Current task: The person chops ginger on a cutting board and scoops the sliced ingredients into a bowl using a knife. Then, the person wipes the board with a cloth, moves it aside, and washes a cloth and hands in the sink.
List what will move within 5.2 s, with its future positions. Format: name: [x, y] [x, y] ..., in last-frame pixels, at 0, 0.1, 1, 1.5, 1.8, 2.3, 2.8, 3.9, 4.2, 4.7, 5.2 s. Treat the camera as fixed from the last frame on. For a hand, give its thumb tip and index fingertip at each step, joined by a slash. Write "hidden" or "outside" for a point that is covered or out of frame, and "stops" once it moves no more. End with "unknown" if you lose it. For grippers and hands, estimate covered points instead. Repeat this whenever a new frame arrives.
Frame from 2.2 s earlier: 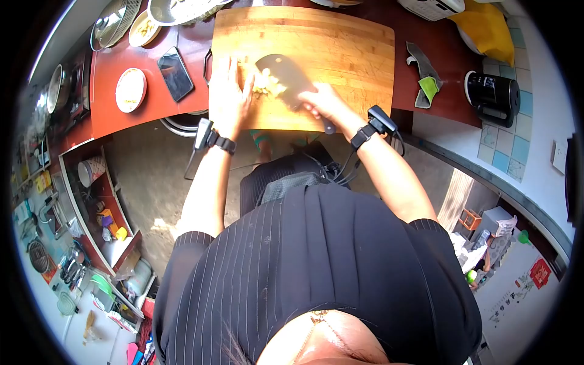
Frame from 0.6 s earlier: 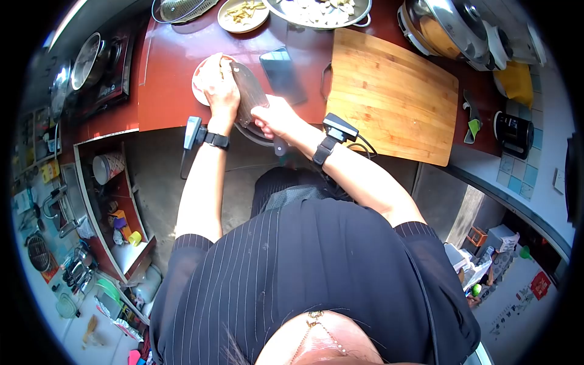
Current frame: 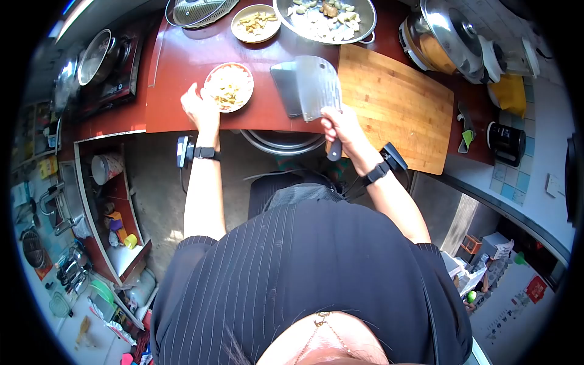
steel cleaver: [319, 93] [338, 95] [409, 119] [409, 119] [406, 118] [411, 117] [354, 179] [312, 231] [251, 275] [166, 295] [103, 279]
chopped ginger pieces: [229, 92] [229, 92] [380, 118] [471, 128] [486, 120] [484, 122] [484, 122] [484, 122] [484, 122] hidden hidden
small pink bowl: [228, 88] [229, 87] [384, 120] [470, 128] [485, 121] stops
green and grey dishcloth: [466, 130] [466, 130] [466, 130] [466, 130] [466, 130] [462, 130] [428, 115] [361, 189] [305, 221] [168, 259] [113, 279]
left hand: [202, 88]/[196, 86] [209, 96]/[205, 99] [367, 116]/[362, 115] [398, 141]/[391, 143] [405, 141]/[386, 143] [393, 139]/[389, 143] [338, 202]/[334, 204] [308, 240]/[304, 242] [262, 274]/[262, 276] [178, 291]/[185, 292] [117, 281]/[123, 279]
right hand: [323, 110]/[323, 114] [341, 114]/[341, 118] [408, 135]/[400, 127] [473, 142]/[469, 144] [484, 130]/[482, 128] [466, 132]/[470, 129] [425, 129]/[431, 118] [373, 183]/[364, 175] [308, 219]/[295, 215] [162, 266]/[156, 262] [116, 276]/[111, 285]

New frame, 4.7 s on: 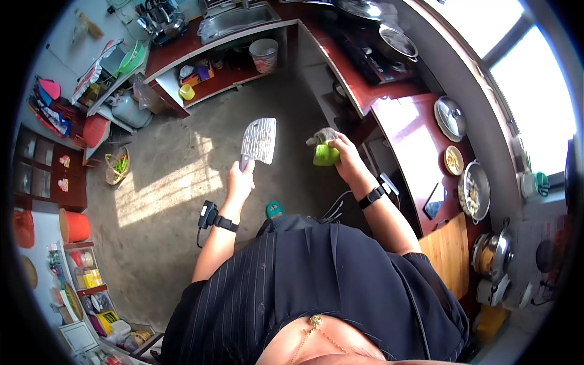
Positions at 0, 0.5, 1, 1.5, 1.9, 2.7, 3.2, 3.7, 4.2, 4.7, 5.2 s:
steel cleaver: [258, 143] [223, 50] [231, 11] outside [221, 1] outside hidden hidden hidden hidden hidden
green and grey dishcloth: [325, 148] [218, 57] [258, 13] [255, 13] outside [229, 13] [233, 21] [253, 38] [302, 172] [394, 265] [456, 241]
left hand: [253, 160]/[248, 169] [215, 71]/[217, 80] [226, 27]/[228, 30] [234, 11]/[235, 11] [216, 15]/[214, 16] [136, 2]/outside [141, 8]/[145, 1] [181, 8]/[181, 9] [279, 52]/[284, 51] [394, 170]/[393, 174] [422, 231]/[419, 232]
right hand: [330, 141]/[324, 133] [233, 70]/[218, 61] [262, 16]/[260, 10] [259, 13]/[258, 8] [235, 3]/[224, 0] [239, 14]/[235, 13] [242, 24]/[241, 22] [260, 39]/[267, 39] [317, 183]/[322, 181] [396, 272]/[403, 273] [442, 244]/[448, 237]

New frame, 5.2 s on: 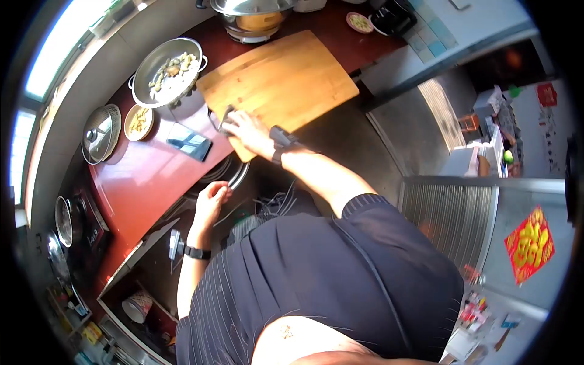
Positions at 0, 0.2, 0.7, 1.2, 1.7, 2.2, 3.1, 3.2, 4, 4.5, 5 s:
green and grey dishcloth: [226, 120] [253, 82] [344, 80] [350, 98] [289, 203] [165, 357] hidden hidden hidden outside outside
wooden cutting board: [277, 89] [277, 89] [284, 89] [299, 101] [176, 278] outside hidden hidden hidden outside outside
left hand: [225, 187]/[228, 184] [243, 163]/[240, 162] [251, 146]/[247, 151] [249, 138]/[242, 141] [197, 353]/[191, 344] outside unknown
right hand: [236, 133]/[225, 127] [265, 96]/[255, 85] [340, 66]/[343, 67] [343, 81]/[347, 89] [255, 182]/[250, 169] [147, 364]/[130, 357] unknown

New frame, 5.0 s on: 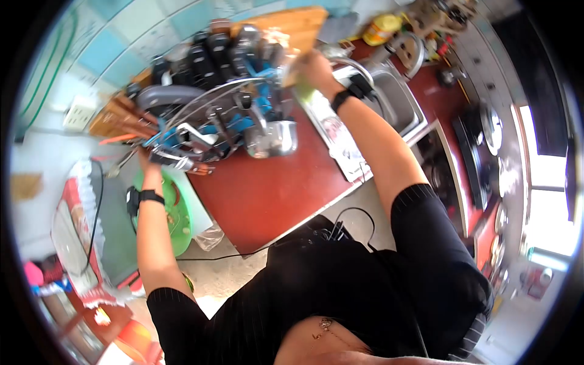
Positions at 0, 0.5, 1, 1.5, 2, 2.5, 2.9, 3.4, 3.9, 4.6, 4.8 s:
green and grey dishcloth: [301, 80] [371, 155] [437, 148] [411, 99] [397, 96] [384, 104] [381, 100] [392, 105] [399, 110] stops
wooden cutting board: [228, 50] [266, 57] stops
blue sponge: hidden [374, 127] [374, 127] [374, 127] [374, 127] [372, 125] [371, 124] [369, 122] [381, 126] [370, 110] [366, 104]
gooseneck faucet with lever: [384, 61] [384, 61] [384, 61] [384, 61] [407, 62] [430, 57] stops
left hand: [145, 141]/[149, 134] [169, 179]/[161, 176] [373, 165]/[368, 159] [405, 86]/[393, 81] [430, 81]/[416, 78] [378, 104]/[377, 107] [387, 105]/[389, 104] [377, 127]/[374, 123] [377, 120]/[378, 117] [372, 113]/[376, 119] [373, 112]/[375, 120]
right hand: [293, 67]/[299, 56] [369, 143]/[366, 135] [437, 133]/[433, 129] [404, 79]/[402, 68] [388, 80]/[385, 69] [392, 107]/[388, 106] [387, 109]/[381, 110] [391, 101]/[390, 105] [401, 105]/[397, 108] stops

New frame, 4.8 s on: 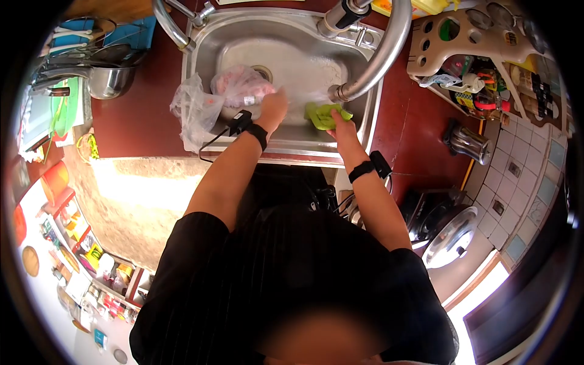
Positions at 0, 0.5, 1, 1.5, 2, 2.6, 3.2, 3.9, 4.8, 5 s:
green and grey dishcloth: [326, 116] [329, 118] [331, 122] [331, 121] [351, 113] [307, 93] [302, 92] [301, 104] [312, 101] [297, 134]
blue sponge: [281, 73] [267, 45] outside stops
clear plastic bag of meat: [228, 93] [228, 93] [228, 93] [257, 90] [302, 100] [317, 105] stops
left hand: [287, 89]/[285, 101] [262, 43]/[259, 45] [265, 9]/[245, 3] [250, 94]/[250, 91] [300, 113]/[302, 108] [301, 84]/[311, 90] [298, 87]/[299, 80] [309, 98]/[317, 98] [310, 97]/[312, 101] [309, 102]/[311, 109]
right hand: [332, 110]/[330, 111] [338, 114]/[334, 115] [340, 119]/[334, 121] [340, 117]/[335, 119] [358, 108]/[354, 107] [302, 100]/[299, 98] [315, 103]/[324, 94] [312, 95]/[317, 89] [301, 99]/[299, 98] [303, 104]/[301, 100]

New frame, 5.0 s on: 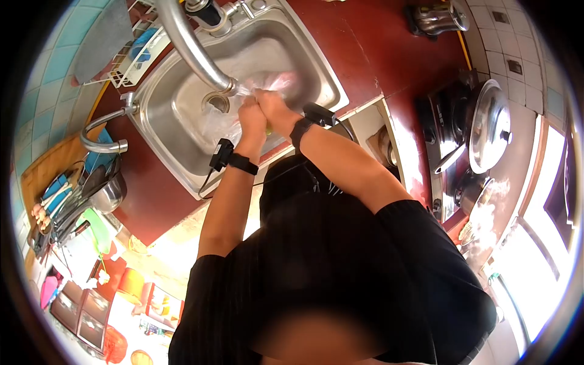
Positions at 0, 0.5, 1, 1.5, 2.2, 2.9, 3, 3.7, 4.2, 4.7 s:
green and grey dishcloth: [267, 128] [262, 105] [232, 98] [253, 100] [242, 91] [256, 103] [258, 104] [263, 108] [245, 105] [252, 89]
left hand: [253, 96]/[261, 99] [249, 109]/[249, 106] [222, 107]/[214, 95] [252, 107]/[256, 105] [241, 105]/[250, 104] [242, 99]/[252, 97] [244, 100]/[252, 100] [255, 105]/[256, 96] [237, 107]/[243, 100] [239, 98]/[247, 91]
right hand: [253, 100]/[250, 98] [268, 82]/[267, 85] [260, 85]/[254, 85] [272, 101]/[272, 93] [258, 100]/[257, 87] [244, 104]/[252, 103] [255, 91]/[264, 90] [265, 83]/[260, 85] [240, 105]/[238, 106] [241, 100]/[234, 107]

